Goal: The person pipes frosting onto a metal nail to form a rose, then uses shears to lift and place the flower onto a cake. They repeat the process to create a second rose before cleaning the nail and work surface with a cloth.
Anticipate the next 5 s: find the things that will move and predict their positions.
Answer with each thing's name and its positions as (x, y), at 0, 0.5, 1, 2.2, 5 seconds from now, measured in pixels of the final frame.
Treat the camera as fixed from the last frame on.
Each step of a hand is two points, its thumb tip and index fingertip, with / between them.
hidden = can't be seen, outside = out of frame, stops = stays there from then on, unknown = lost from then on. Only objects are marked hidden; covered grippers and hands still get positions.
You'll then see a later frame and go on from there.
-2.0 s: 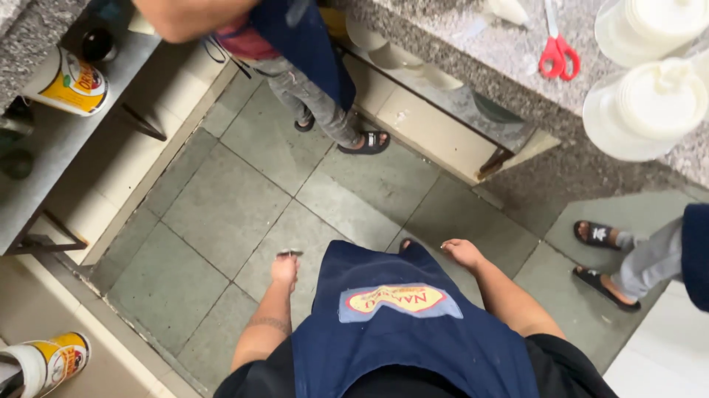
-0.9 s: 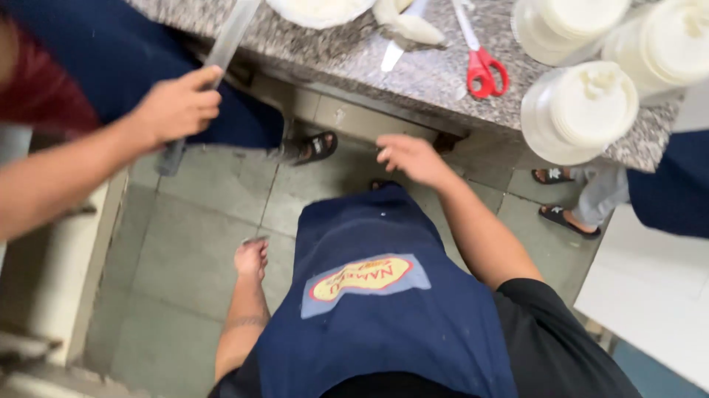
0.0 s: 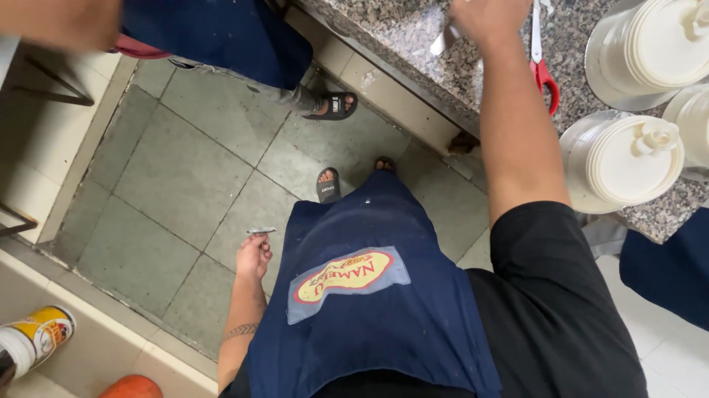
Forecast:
metal flower nail: (260, 231) (248, 174) (309, 153) (356, 152) (406, 270)
piping bag of white frosting: (479, 35) (486, 78) (436, 230) (599, 326) (523, 319)
left hand: (265, 235)/(261, 236) (248, 186)/(258, 185) (306, 175)/(320, 176) (345, 182)/(358, 178) (392, 247)/(407, 241)

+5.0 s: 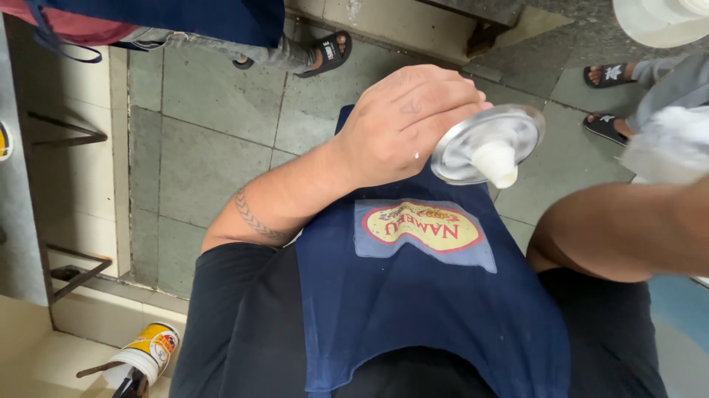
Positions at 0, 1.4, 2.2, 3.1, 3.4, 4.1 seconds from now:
metal flower nail: (487, 144) (473, 129) (476, 128) (474, 119) (482, 120) (476, 122)
piping bag of white frosting: (676, 149) (606, 207) (618, 189) (613, 205) (601, 195) (611, 202)
left hand: (459, 124)/(481, 101) (435, 125)/(437, 112) (439, 125)/(454, 104) (441, 120)/(452, 104) (450, 113)/(451, 101) (443, 117)/(454, 100)
right hand: (675, 164)/(651, 155) (654, 238)/(629, 253) (703, 239)/(674, 238) (708, 240)/(660, 245) outside/(635, 233) (685, 235)/(641, 239)

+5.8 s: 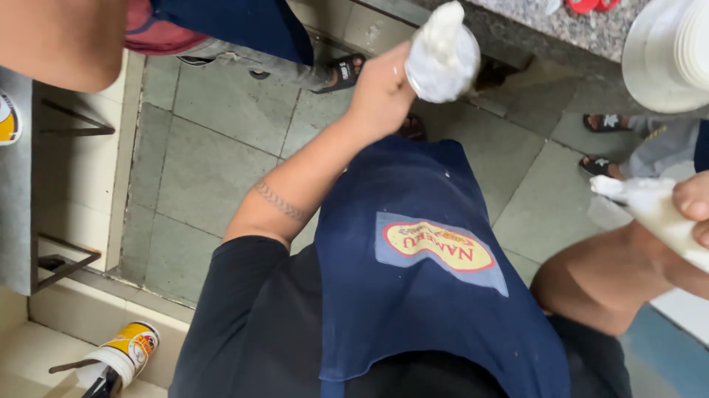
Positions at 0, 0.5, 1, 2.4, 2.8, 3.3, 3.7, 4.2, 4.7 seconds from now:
metal flower nail: (442, 63) outside outside (465, 133) (488, 189) (491, 206) (495, 194) (502, 204) (503, 202)
piping bag of white frosting: (670, 218) (669, 207) (675, 179) (614, 193) (599, 236) (613, 252) (625, 256) (627, 250) (628, 248)
left hand: (426, 74)/(438, 58) outside outside (434, 127)/(448, 115) (469, 167)/(460, 159) (467, 191)/(491, 173) (464, 179)/(473, 169) (485, 182)/(486, 172) (486, 188)/(508, 168)
right hand: outside/(701, 229) outside/(703, 224) outside outside/(667, 215) outside/(652, 261) (689, 297)/(659, 297) (708, 320)/(664, 313) (704, 302)/(671, 300) (669, 294)/(660, 303)

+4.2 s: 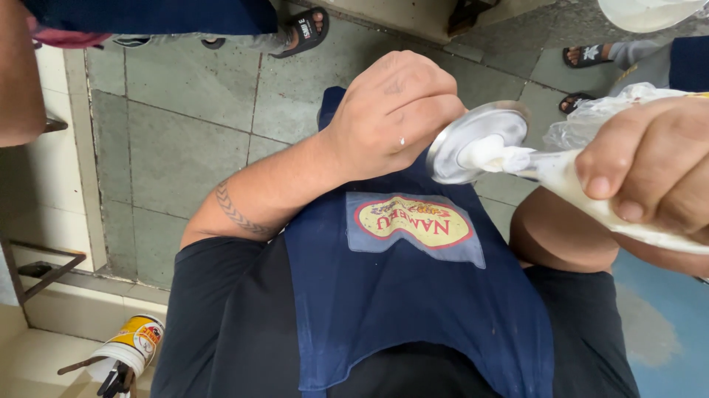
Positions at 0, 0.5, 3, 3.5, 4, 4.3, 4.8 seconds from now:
metal flower nail: (477, 142) (477, 140) hidden outside (467, 89) (491, 143) (480, 166)
piping bag of white frosting: (620, 177) (621, 175) hidden hidden (597, 167) (593, 181) (601, 200)
left hand: (456, 119)/(455, 105) (458, 126)/(480, 97) unknown
right hand: outside/(670, 227) (668, 221)/(657, 231) unknown

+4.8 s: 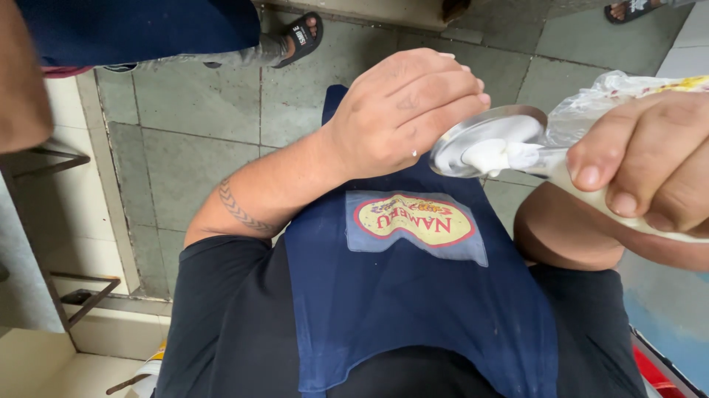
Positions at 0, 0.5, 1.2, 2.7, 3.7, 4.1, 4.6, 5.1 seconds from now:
metal flower nail: (487, 140) (490, 131) (490, 139) (488, 126) (480, 103) (480, 113) (477, 119) (476, 121)
piping bag of white frosting: (626, 160) (624, 166) (629, 175) (631, 136) (627, 154) (631, 140) (633, 116) (636, 153)
left hand: (446, 118)/(479, 92) (455, 114)/(456, 103) (446, 120)/(473, 100) (446, 112)/(467, 93) (460, 97)/(455, 78) (455, 105)/(453, 84) (452, 107)/(460, 88) (453, 109)/(457, 88)
right hand: outside/(674, 223) outside/(668, 246) (697, 247)/(664, 257) (683, 200)/(664, 205) (651, 205)/(644, 219) outside/(672, 206) outside/(668, 165) outside/(667, 222)

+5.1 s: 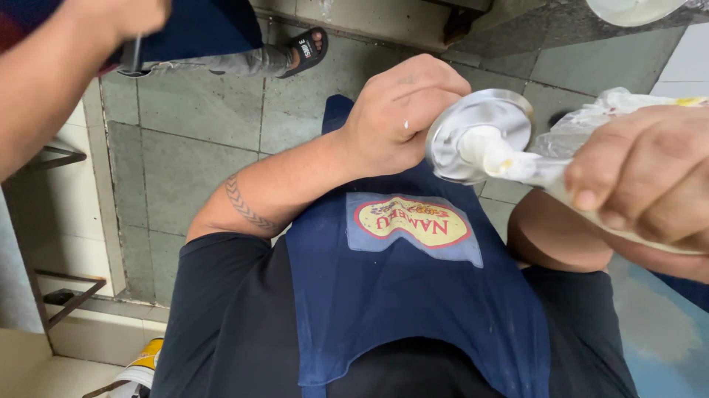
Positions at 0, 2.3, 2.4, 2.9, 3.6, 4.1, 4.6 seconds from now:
metal flower nail: (480, 135) (470, 101) (474, 100) (475, 116) (477, 122) (478, 135) (478, 137)
piping bag of white frosting: (626, 171) (616, 168) (612, 167) (608, 147) (613, 169) (608, 138) (620, 152)
left hand: (458, 122)/(464, 103) (446, 116)/(458, 85) (450, 119)/(460, 89) (458, 130)/(468, 93) (455, 134)/(469, 100) (446, 137)/(465, 118) (442, 137)/(464, 121)
right hand: (692, 234)/(654, 237) (591, 182)/(598, 212) (585, 196)/(616, 222) (600, 193)/(611, 207) (585, 203)/(640, 223) (588, 183)/(646, 206) (607, 210)/(659, 213)

